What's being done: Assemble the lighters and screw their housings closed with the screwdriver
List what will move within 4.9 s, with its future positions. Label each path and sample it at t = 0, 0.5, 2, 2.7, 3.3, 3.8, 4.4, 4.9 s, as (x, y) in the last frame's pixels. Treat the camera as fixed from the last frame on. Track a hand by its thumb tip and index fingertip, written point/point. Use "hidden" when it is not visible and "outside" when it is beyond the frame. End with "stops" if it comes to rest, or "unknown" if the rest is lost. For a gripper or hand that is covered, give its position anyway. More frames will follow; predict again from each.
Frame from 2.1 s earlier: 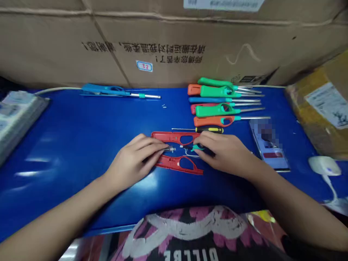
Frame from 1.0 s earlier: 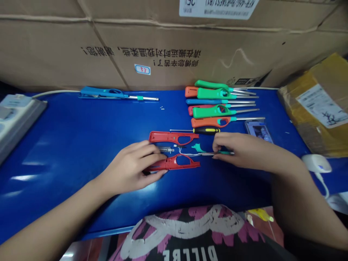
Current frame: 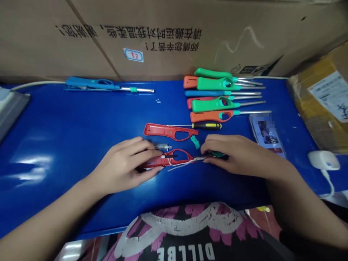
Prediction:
small green lighter trigger: (195, 141) (195, 141) (192, 140) (172, 160) (176, 161) (180, 159) (178, 161) (177, 160)
metal lighter nozzle with wires: (203, 158) (201, 158) (229, 151) stops
left hand: (159, 167)/(163, 157) (159, 167)/(162, 156) (161, 163)/(168, 153) (165, 164)/(166, 162) (167, 169)/(168, 160) (162, 162)/(166, 158) (162, 164)/(169, 161) (162, 165)/(170, 162)
right hand: (207, 160)/(204, 156) (208, 159)/(208, 159) (196, 144)/(195, 143) (174, 171)/(175, 166) (178, 161)/(179, 163) (183, 158)/(184, 162) (180, 159)/(180, 164) (179, 158)/(179, 161)

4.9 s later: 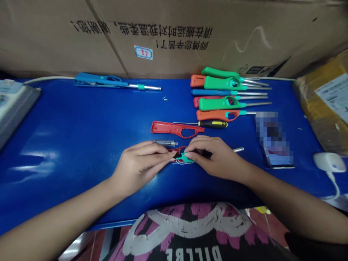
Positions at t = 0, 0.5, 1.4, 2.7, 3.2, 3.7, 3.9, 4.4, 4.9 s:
small green lighter trigger: (184, 157) (184, 156) (183, 154) (182, 153) (183, 153) (182, 153) (182, 153) (180, 149) (180, 149)
metal lighter nozzle with wires: (237, 149) (237, 149) (237, 149) (237, 149) (237, 149) (237, 149) (237, 149) (219, 150) (204, 151)
left hand: (169, 160)/(178, 158) (170, 160)/(179, 155) (170, 158)/(177, 151) (168, 164)/(176, 150) (169, 163)/(174, 153) (169, 163)/(175, 153) (169, 163)/(177, 153) (169, 162)/(176, 152) (167, 161)/(175, 151)
right hand: (186, 155)/(186, 157) (186, 155)/(184, 157) (190, 161)/(189, 163) (188, 159)/(185, 158) (188, 159)/(186, 157) (187, 159)/(180, 156) (188, 158)/(181, 153) (193, 148)/(190, 144) (204, 151)/(202, 152)

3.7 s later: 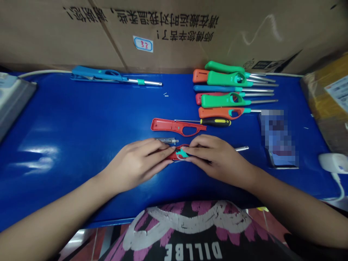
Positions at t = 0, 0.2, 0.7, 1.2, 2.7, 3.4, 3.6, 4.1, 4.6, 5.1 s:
metal lighter nozzle with wires: (240, 149) (240, 149) (221, 149) (205, 150) (239, 142) (240, 143) (239, 141) (237, 141) stops
right hand: (188, 158)/(181, 154) (189, 157)/(182, 152) (195, 147)/(192, 143) (205, 150)/(203, 151) (193, 153)/(191, 153) (193, 153)/(188, 156) (192, 152)/(188, 154) (188, 151)/(187, 153) stops

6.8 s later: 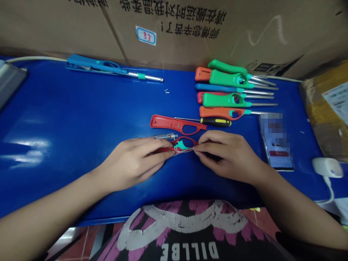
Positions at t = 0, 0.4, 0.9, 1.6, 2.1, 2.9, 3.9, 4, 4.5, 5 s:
clear lighter fuel tank: (165, 136) (165, 136) (163, 138) (163, 137) (166, 140) (171, 152) (173, 153) stops
metal lighter nozzle with wires: (239, 138) (241, 138) (240, 143) (249, 151) (246, 151) stops
left hand: (164, 159)/(175, 154) (157, 144)/(162, 137) (157, 139)/(156, 136) (160, 140)/(161, 137) (161, 141)/(166, 139) (168, 154)/(176, 159) (169, 156)/(178, 152) (170, 155)/(178, 153) (170, 157)/(179, 152) (171, 158)/(181, 153)
right hand: (199, 152)/(193, 153) (196, 155)/(188, 149) (192, 156)/(182, 151) (193, 156)/(186, 152) (189, 156)/(186, 157) stops

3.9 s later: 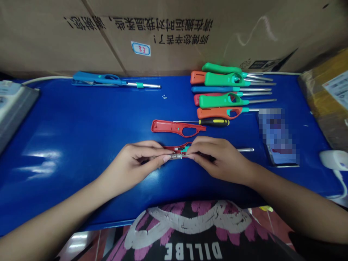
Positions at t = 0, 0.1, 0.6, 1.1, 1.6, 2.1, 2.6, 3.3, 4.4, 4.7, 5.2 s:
clear lighter fuel tank: (173, 156) (173, 156) (174, 156) (175, 157) (171, 157) (172, 158) (171, 156) (168, 157) (165, 154) (165, 153) (170, 152)
metal lighter nozzle with wires: (243, 150) (243, 150) (243, 152) (244, 152) (245, 152) (244, 152) (245, 153) (247, 151) (238, 143) (240, 142) (214, 147)
left hand: (169, 159)/(178, 155) (170, 158)/(177, 155) (170, 160)/(179, 155) (171, 160)/(181, 155) (171, 161)/(179, 153) (171, 163)/(180, 155) (171, 159)/(177, 153) (168, 160)/(176, 154) (167, 156)/(172, 153) (165, 156)/(170, 144) (165, 157)/(173, 149)
right hand: (191, 157)/(187, 159) (190, 157)/(186, 159) (190, 157)/(187, 159) (189, 157)/(185, 160) (192, 155)/(189, 158) (189, 156)/(189, 160) (191, 155)/(189, 158) (194, 152)/(193, 155) (192, 162)/(178, 152) (193, 160)/(178, 148) (209, 146)/(208, 147)

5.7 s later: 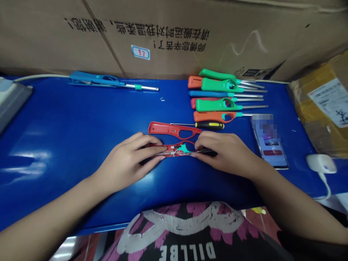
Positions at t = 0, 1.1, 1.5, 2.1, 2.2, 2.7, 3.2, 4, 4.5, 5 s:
red lighter housing base half: (173, 150) (173, 149) (173, 149) (173, 149) (173, 148) (173, 148) (174, 153) (175, 157) stops
red lighter housing cover half: (174, 130) (174, 130) (174, 130) (174, 130) (174, 130) (174, 130) (178, 131) (175, 149) (175, 152) (176, 153)
metal lighter nozzle with wires: (204, 152) (242, 146) (242, 146) (243, 147) (243, 147) (245, 148) (245, 148) (245, 147) (243, 146) (243, 146)
left hand: (162, 158)/(169, 150) (163, 160)/(177, 152) (163, 162)/(177, 153) (164, 160)/(177, 150) (165, 161)/(179, 151) (166, 163)/(181, 151) (158, 150)/(170, 138) (162, 159)/(170, 143) (164, 164)/(169, 149) (165, 165)/(171, 149)
right hand: (195, 154)/(199, 152) (192, 152)/(190, 153) (195, 152)/(190, 153) (195, 152)/(190, 152) (195, 151)/(189, 152) (199, 149)/(188, 146) (198, 140)/(193, 142) (198, 146)/(188, 137) (192, 157)/(185, 147) (192, 158)/(186, 146)

